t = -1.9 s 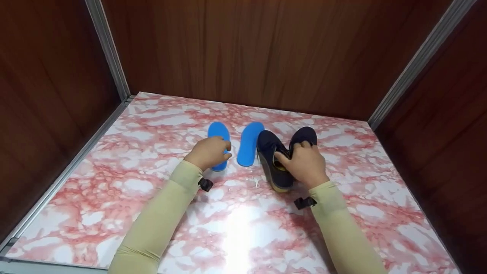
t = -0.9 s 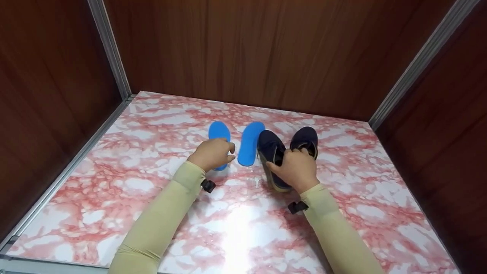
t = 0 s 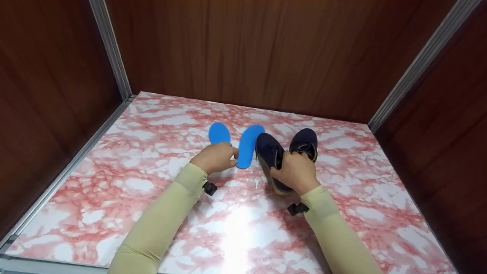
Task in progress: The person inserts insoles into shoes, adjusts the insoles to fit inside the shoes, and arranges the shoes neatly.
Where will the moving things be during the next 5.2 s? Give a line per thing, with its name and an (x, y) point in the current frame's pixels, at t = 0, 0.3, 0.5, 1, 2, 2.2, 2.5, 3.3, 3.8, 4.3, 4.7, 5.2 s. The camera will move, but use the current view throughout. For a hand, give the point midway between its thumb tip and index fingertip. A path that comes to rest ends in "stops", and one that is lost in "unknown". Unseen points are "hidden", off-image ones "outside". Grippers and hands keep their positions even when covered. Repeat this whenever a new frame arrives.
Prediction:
blue insole: (220, 139) (220, 139) (220, 139) (214, 142) (199, 139) (198, 139) (194, 138) stops
blue and black insole: (248, 146) (248, 146) (248, 146) (247, 143) (237, 137) stops
navy lace-up shoe: (273, 161) (273, 161) (273, 161) (273, 161) (271, 162) (271, 163) (269, 164) (267, 165) (260, 169) (258, 171) stops
left hand: (241, 159) (247, 166) (247, 169) (240, 166) (229, 157) (227, 156) (224, 155) (242, 155) (249, 156) (250, 161) stops
right hand: (283, 164) (282, 164) (282, 165) (281, 165) (281, 165) (282, 166) (281, 167) (279, 165) (274, 168) (273, 168) (280, 163) (280, 166)

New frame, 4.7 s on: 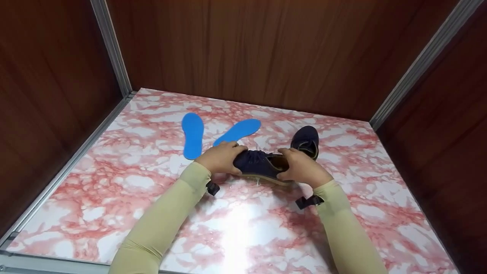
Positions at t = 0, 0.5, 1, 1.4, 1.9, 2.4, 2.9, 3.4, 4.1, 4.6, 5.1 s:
navy lace-up shoe: (257, 167) (256, 167) (254, 169) (253, 170) (252, 171) (251, 171) (252, 172) (251, 172) stops
left hand: (249, 158) (251, 158) (254, 163) (253, 164) (254, 167) (254, 168) (254, 168) (254, 168) (245, 144) (237, 147) (221, 150)

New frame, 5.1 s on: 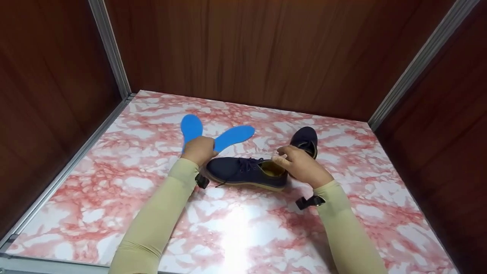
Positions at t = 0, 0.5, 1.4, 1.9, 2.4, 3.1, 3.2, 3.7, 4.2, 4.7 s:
blue and black insole: (230, 138) (227, 139) (227, 136) (224, 134) (219, 134) (215, 136) (215, 136) (215, 136) (209, 141) (210, 141)
left hand: (220, 151) (216, 151) (215, 149) (215, 145) (212, 140) (211, 143) (210, 144) (214, 150) stops

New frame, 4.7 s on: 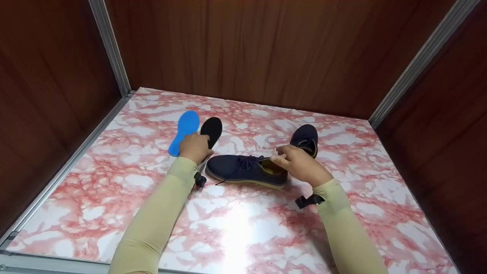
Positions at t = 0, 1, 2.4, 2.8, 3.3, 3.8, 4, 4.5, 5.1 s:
blue and black insole: (210, 139) (209, 141) (214, 137) (221, 134) (231, 131) (240, 135) (242, 136) (250, 139) (258, 143)
left hand: (215, 144) (208, 147) (220, 139) (228, 134) (238, 131) (247, 136) (248, 138) (256, 142) (263, 147)
right hand: (276, 152) (276, 152) (281, 144) (283, 139) (281, 138) (279, 137) (279, 137) (277, 138) (273, 141)

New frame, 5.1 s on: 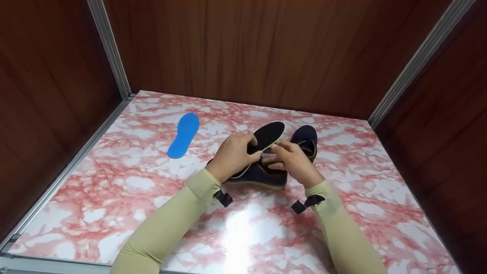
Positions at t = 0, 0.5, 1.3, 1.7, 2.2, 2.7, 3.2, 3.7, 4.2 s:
blue and black insole: (257, 144) (263, 147) (268, 151) (269, 151) (272, 150) (278, 146) (279, 146) (280, 147) (283, 148)
left hand: (262, 148) (267, 150) (272, 154) (271, 148) (253, 143) (244, 162) (240, 170) stops
right hand: (272, 142) (274, 145) (271, 146) (273, 144) (279, 141) (287, 137) (289, 136) stops

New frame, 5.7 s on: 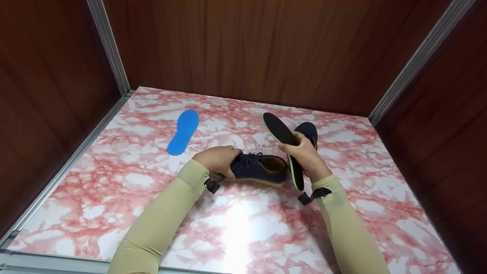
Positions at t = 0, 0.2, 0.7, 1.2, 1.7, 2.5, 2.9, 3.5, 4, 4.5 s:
blue and black insole: (290, 148) (289, 148) (289, 149) (289, 151) (290, 151) (302, 155) (311, 158) (315, 159) (313, 161) (311, 162)
left hand: (242, 165) (241, 166) (241, 166) (241, 166) (241, 166) (242, 166) (260, 153) (276, 172) (274, 174) (263, 171)
right hand: (285, 136) (285, 138) (288, 138) (282, 137) (280, 141) (289, 148) (295, 153) (297, 153) (297, 155) (296, 157)

